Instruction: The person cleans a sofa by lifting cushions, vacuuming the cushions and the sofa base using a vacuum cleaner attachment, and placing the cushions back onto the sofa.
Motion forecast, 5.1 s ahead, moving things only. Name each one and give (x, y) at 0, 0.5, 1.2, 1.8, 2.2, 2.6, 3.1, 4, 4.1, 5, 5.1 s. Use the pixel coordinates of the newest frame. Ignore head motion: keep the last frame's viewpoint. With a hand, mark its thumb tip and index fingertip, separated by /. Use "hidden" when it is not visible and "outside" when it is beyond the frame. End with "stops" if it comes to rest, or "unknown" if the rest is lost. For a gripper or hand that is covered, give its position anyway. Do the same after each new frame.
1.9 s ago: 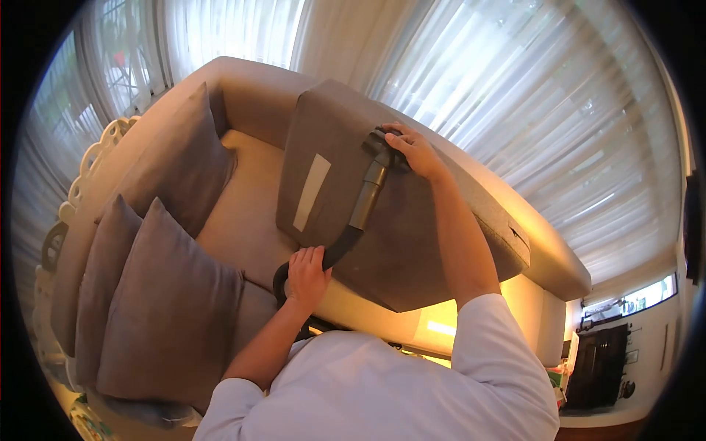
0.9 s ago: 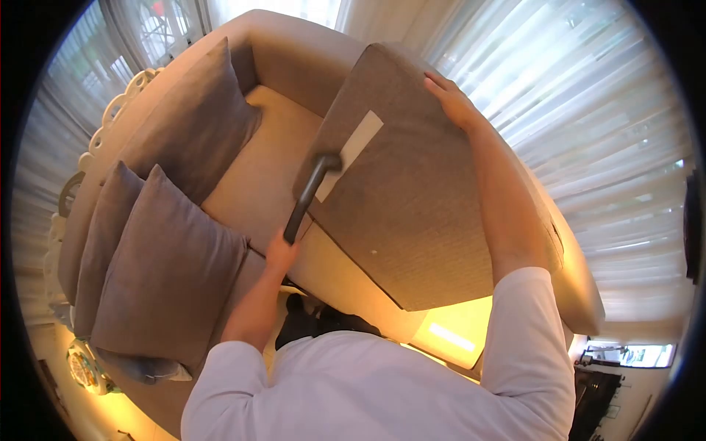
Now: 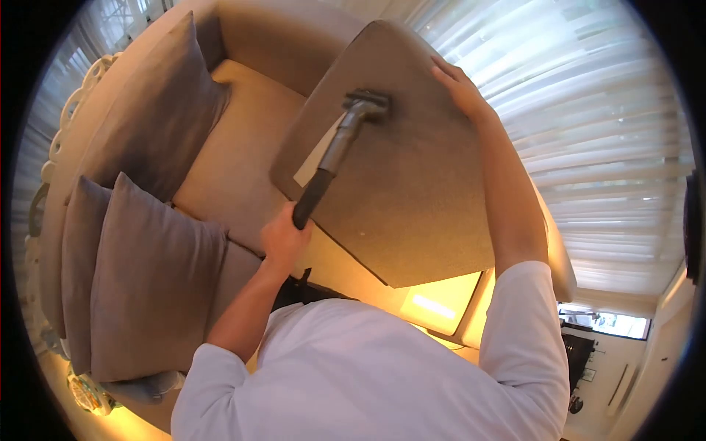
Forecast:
vacuum hose wand with upholstery nozzle: (336, 151) (261, 226) (254, 216) (272, 224) (401, 123) (445, 134) (436, 117) (255, 210) (249, 193) (335, 163) (389, 164)
large grey sofa seat cushion with velcro strip: (403, 163) (380, 176) (368, 185) (375, 181) (411, 177) (411, 177) (411, 177) (387, 169) (385, 170) (400, 168) (400, 170)
left hand: (305, 220)/(296, 210) (255, 261)/(247, 254) (260, 254)/(250, 248) (265, 260)/(257, 252) (359, 216)/(352, 192) (406, 217)/(400, 196) (396, 189)/(386, 174) (251, 244)/(246, 238) (245, 241)/(239, 236) (305, 234)/(297, 227) (342, 236)/(332, 225)
right hand: (433, 67)/(432, 57) (425, 74)/(428, 62) (412, 79)/(420, 65) (419, 81)/(425, 69) (472, 96)/(445, 76) (441, 97)/(445, 110) (440, 86)/(440, 94) (435, 80)/(445, 65) (434, 78)/(441, 65) (474, 107)/(474, 105) (479, 120)/(477, 110)

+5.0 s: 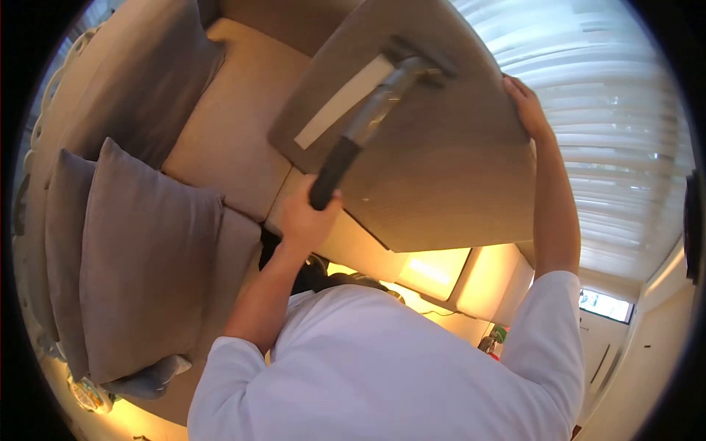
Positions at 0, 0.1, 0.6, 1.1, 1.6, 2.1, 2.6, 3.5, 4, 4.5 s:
vacuum hose wand with upholstery nozzle: (367, 118) (433, 123) (328, 189) (332, 217) (329, 197) (318, 223) (334, 235) (360, 226) (403, 200) (372, 222)
large grey sofa seat cushion with velcro strip: (417, 130) (418, 132) (437, 166) (444, 178) (426, 171) (417, 166) (420, 162) (441, 160) (445, 173) (433, 171)
left hand: (332, 195)/(321, 187) (379, 196)/(367, 185) (320, 248)/(307, 242) (332, 252)/(320, 246) (331, 239)/(321, 237) (319, 252)/(312, 253) (331, 275)/(321, 272) (348, 269)/(335, 258) (386, 248)/(374, 240) (357, 268)/(344, 259)
right hand: (505, 79)/(502, 77) (511, 92)/(506, 82) (511, 104)/(508, 95) (518, 130)/(516, 107) (508, 119)/(508, 98) (507, 120)/(508, 99) (508, 123)/(521, 112) (537, 154)/(531, 141) (539, 159)/(534, 152) (533, 143)/(529, 134)

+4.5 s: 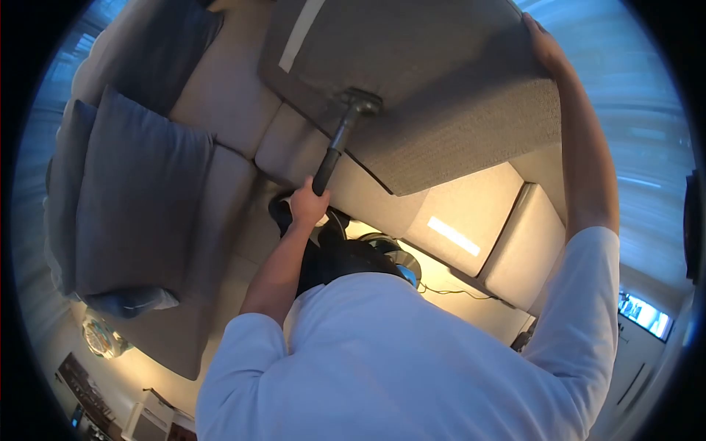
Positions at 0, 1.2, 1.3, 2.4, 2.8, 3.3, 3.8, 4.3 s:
vacuum hose wand with upholstery nozzle: (342, 137) (327, 160) (314, 182) (309, 129) (279, 154) (318, 180) (361, 172) (503, 82)
large grey sofa seat cushion with velcro strip: (419, 79) (415, 78) (416, 76) (411, 73) (406, 71) (407, 74) (421, 63) (451, 73)
left hand: (322, 191)/(308, 181) (316, 205)/(304, 195) (310, 209)/(299, 200) (305, 188)/(290, 181) (289, 188)/(280, 185) (320, 216)/(313, 212) (342, 225)/(329, 216) (456, 148)/(436, 129)
right hand: (525, 14)/(527, 18) (523, 13)/(526, 15) (524, 13)/(527, 15) (525, 14)/(527, 15) (525, 11)/(526, 19) (521, 8)/(524, 16) (528, 16)/(537, 25) (567, 76)/(562, 68)

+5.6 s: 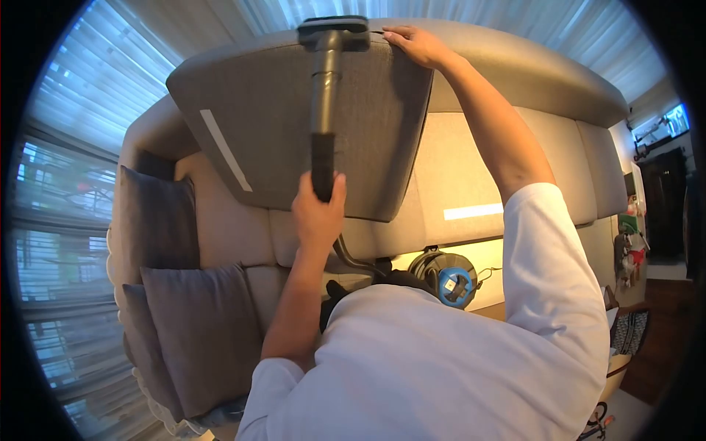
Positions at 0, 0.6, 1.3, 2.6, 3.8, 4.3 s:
vacuum hose wand with upholstery nozzle: (323, 108) (316, 209) (337, 265) (360, 235) (413, 153) (385, 232)
large grey sofa seat cushion with velcro strip: (309, 123) (312, 133) (316, 166) (334, 158) (310, 150) (319, 172)
left hand: (341, 181)/(326, 180) (325, 255)/(316, 257) (344, 291)/(335, 287) (360, 270)/(351, 266) (404, 228)/(384, 204) (380, 270)/(369, 264)
right hand: (385, 35)/(385, 29) (365, 45)/(382, 26) (358, 59)/(373, 37) (369, 40)/(382, 31) (432, 72)/(405, 59) (403, 68)/(401, 62)

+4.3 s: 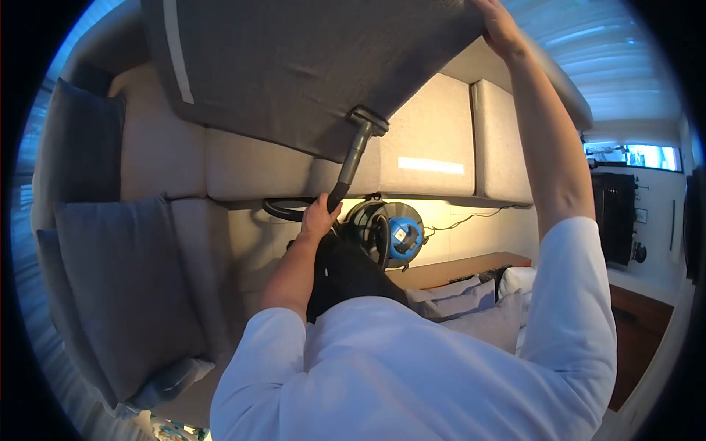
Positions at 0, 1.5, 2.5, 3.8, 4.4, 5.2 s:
vacuum hose wand with upholstery nozzle: (352, 161) (271, 208) (244, 197) (183, 216) (128, 274) hidden
large grey sofa seat cushion with velcro strip: (309, 64) outside (266, 45) outside (270, 13) (302, 21)
left hand: (341, 204)/(327, 196) (281, 246)/(266, 245) (258, 250)/(240, 248) (225, 271)/(219, 269) (198, 355)/(185, 340) unknown
right hand: outside (495, 7)/outside (386, 89)/(377, 77) unknown

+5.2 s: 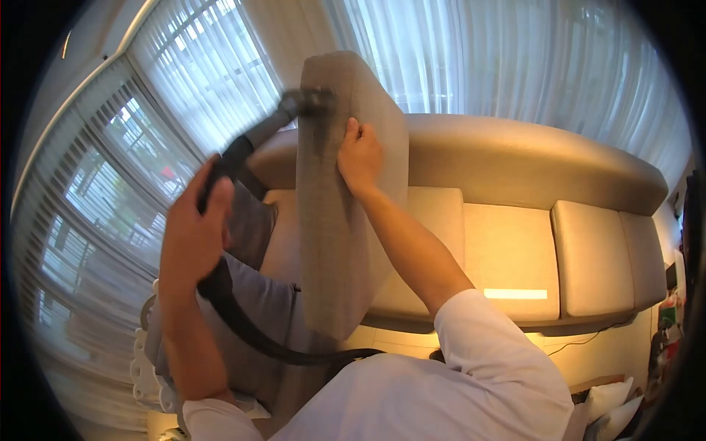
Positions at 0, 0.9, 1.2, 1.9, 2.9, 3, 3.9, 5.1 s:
vacuum hose wand with upholstery nozzle: (259, 135) (263, 161) (264, 169) (244, 132) (268, 208) (246, 179) (284, 207) (293, 362)
large grey sofa seat cushion with velcro strip: (347, 193) (344, 191) (346, 197) (345, 194) (348, 200) (347, 203) (353, 204) (320, 231)
left hand: (227, 182)/(218, 162) (236, 212)/(229, 193) (241, 218)/(235, 198) (219, 184)/(216, 166) (232, 247)/(222, 215) (215, 230)/(205, 205) (274, 254)/(261, 229) (294, 402)/(281, 382)
right hand: (353, 121)/(356, 139) (342, 93)/(352, 83) (327, 96)/(327, 91) (325, 90)/(322, 68) (338, 68)/(332, 51) (342, 70)/(334, 56) (344, 68)/(349, 48) (301, 246)/(300, 229)

